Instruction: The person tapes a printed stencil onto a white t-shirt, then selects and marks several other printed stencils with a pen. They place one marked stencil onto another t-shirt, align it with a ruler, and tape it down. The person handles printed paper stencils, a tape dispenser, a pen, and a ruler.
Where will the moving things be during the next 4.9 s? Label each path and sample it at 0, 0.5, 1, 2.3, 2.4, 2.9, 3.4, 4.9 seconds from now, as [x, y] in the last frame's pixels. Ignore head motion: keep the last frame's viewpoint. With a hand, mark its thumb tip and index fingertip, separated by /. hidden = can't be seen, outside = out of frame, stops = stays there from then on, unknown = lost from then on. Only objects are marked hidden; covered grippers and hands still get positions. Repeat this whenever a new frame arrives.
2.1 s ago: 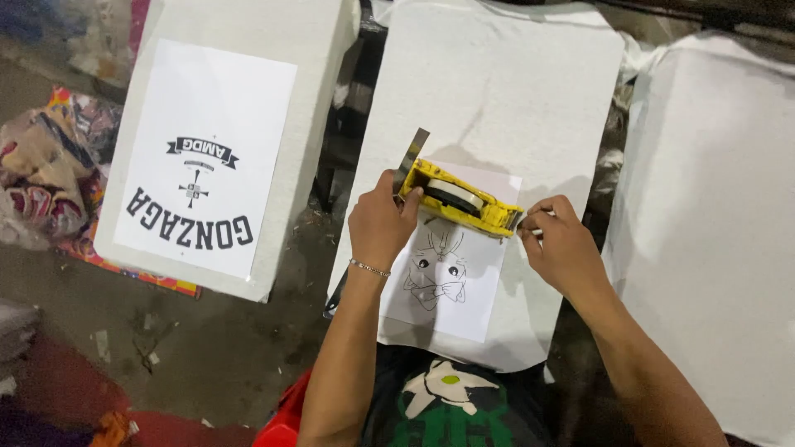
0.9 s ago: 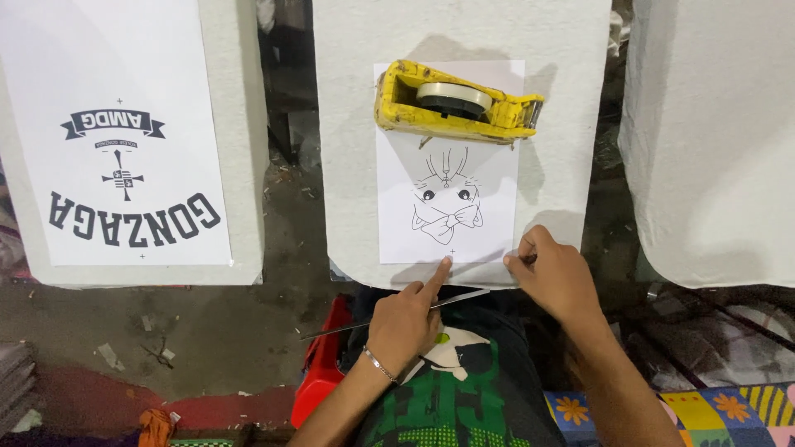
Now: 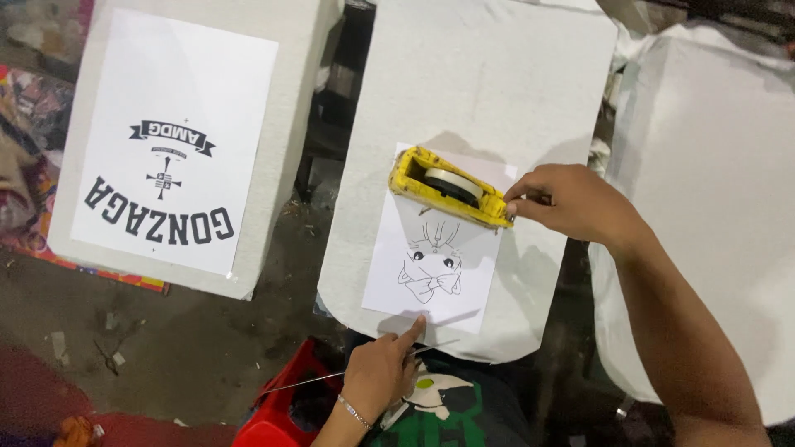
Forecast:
yellow tape dispenser: [450, 189] [450, 189] [450, 189] [450, 189] [450, 189] [450, 189] [450, 189] [531, 270]
metal ruler: [348, 371] [377, 331] [412, 282] hidden hidden hidden hidden hidden
left hand: [413, 361]/[425, 317] [443, 284]/[434, 220] [420, 289]/[402, 229] unknown
right hand: [508, 206]/[505, 203] [508, 210]/[512, 213] [519, 217]/[521, 215] [411, 114]/[405, 111] [394, 116]/[390, 119] [401, 133]/[390, 140] [407, 135]/[392, 126] [522, 315]/[564, 228]

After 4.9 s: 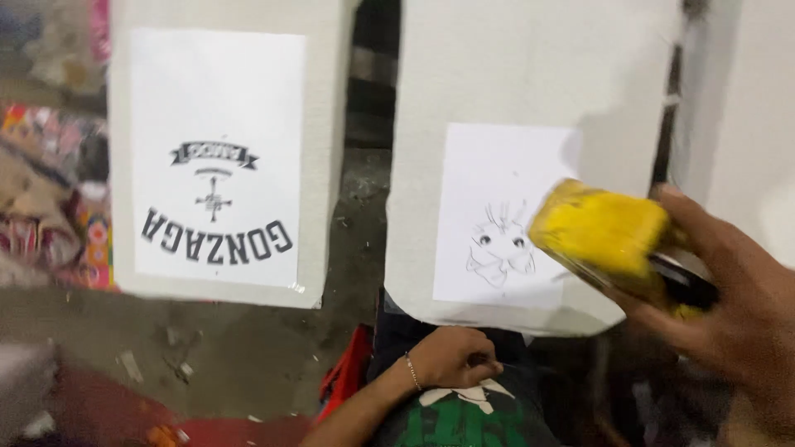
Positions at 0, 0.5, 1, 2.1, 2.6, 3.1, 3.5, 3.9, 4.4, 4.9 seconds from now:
yellow tape dispenser: [621, 246] outside outside outside stops
metal ruler: hidden [522, 441] hidden hidden hidden hidden [442, 358] [428, 353] [419, 347] [417, 341]
left hand: [500, 370]/[485, 368] [516, 446]/[501, 442] outside [493, 429]/[480, 407] [475, 428]/[467, 413] [471, 418]/[478, 415] [438, 357]/[461, 326] [423, 350]/[446, 310] [419, 347]/[441, 305] [419, 341]/[442, 305]
right hand: [620, 295]/[666, 198] outside outside outside outside outside [487, 360]/[506, 339] [489, 322]/[500, 323] [485, 312]/[497, 316] [484, 311]/[497, 328]

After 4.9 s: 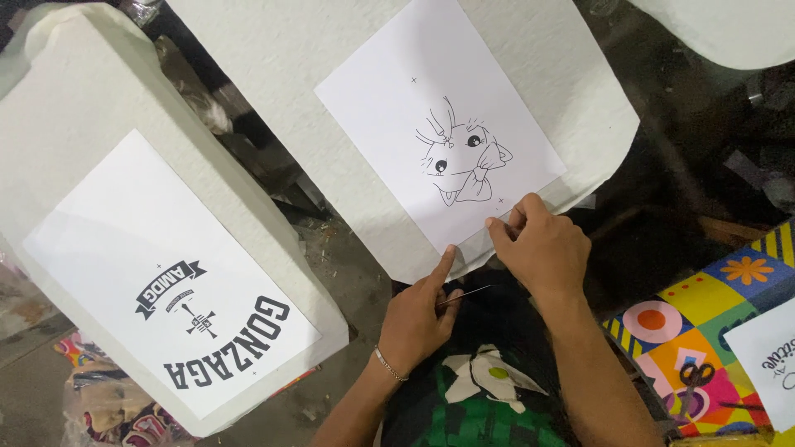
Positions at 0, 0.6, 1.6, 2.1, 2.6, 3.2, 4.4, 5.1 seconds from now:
metal ruler: [455, 298] [457, 296] [492, 258] [512, 235] [716, 343] [784, 323] outside [787, 244]
left hand: [458, 296]/[452, 248] [464, 303]/[454, 251] [617, 322]/[585, 320] [544, 267]/[474, 208] outside [792, 281]/[786, 263] [740, 297]/[704, 286] [700, 347]/[668, 333]
right hand: [494, 222]/[519, 229] [525, 255]/[544, 255] unknown

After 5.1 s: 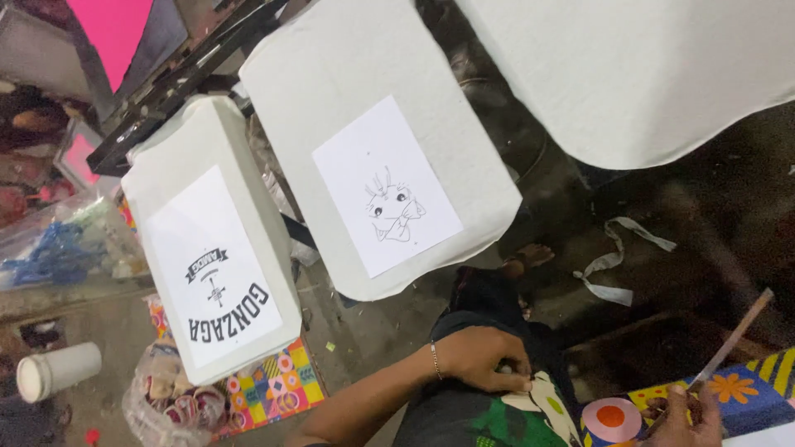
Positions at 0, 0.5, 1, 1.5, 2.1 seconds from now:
metal ruler: [728, 348] [731, 408] outside outside outside
left hand: [532, 387]/[530, 380] [719, 374]/[702, 359] [682, 382]/[681, 370] [753, 371]/[724, 353] outside/[781, 265]
right hand: [681, 384]/[696, 380] [688, 422]/[699, 427] outside outside outside

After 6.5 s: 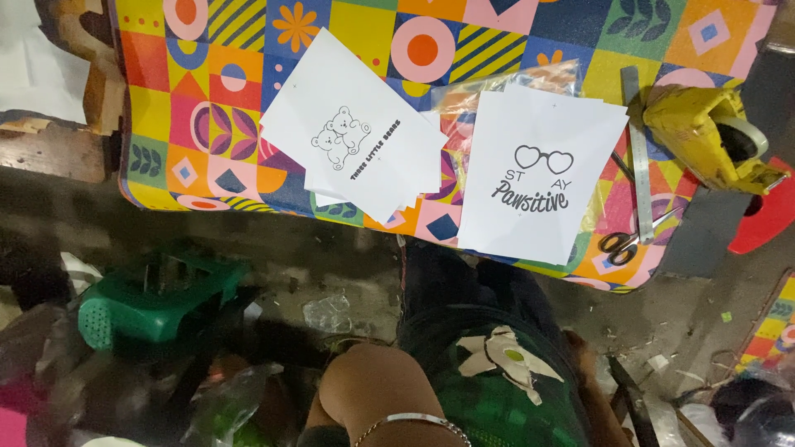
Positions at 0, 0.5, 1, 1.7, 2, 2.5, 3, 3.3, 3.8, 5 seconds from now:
Three Little Bears stencil sheet: [349, 128] [349, 128] [349, 128] [349, 128] [347, 124] [346, 130] [342, 129] [352, 135] [379, 155] [427, 135]
stencil sheet with black bear shapes: hidden hidden hidden hidden hidden hidden hidden hidden [296, 97] [311, 147]
right hand: [560, 337]/[555, 334] [556, 336]/[552, 338] [552, 339]/[546, 341] [551, 330]/[550, 329] [549, 331]/[549, 334] [546, 332]/[543, 340] [548, 324]/[549, 320] [496, 265]/[502, 273] [448, 169]/[463, 168] [474, 157]/[482, 151]

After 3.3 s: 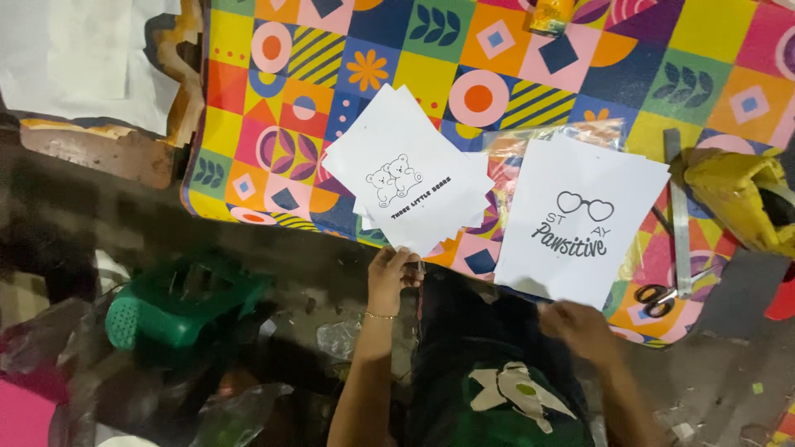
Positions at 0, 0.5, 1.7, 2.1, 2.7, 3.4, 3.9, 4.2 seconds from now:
Three Little Bears stencil sheet: [407, 174] [427, 194] [474, 179] [451, 184] [454, 160] [467, 160] [461, 164] [483, 143]
stencil sheet with black bear shapes: hidden [368, 137] [374, 181] [350, 159] [399, 180] [398, 179] [387, 176] hidden
stencil sheet with partial bear outline: hidden hidden hidden hidden hidden [357, 166] [384, 197] [398, 174]
left hand: [409, 247]/[406, 256] [439, 276]/[436, 274] [376, 246]/[378, 247] [386, 244]/[384, 237] [431, 208]/[427, 209] [397, 236]/[396, 247] [391, 240]/[391, 243] [389, 236]/[390, 241]
right hand: [538, 310]/[541, 318] [497, 214]/[508, 213] [522, 205]/[529, 200] [502, 200]/[505, 202] [518, 198]/[496, 199] [481, 202]/[499, 205] [481, 201]/[479, 200] [509, 172]/[503, 172]

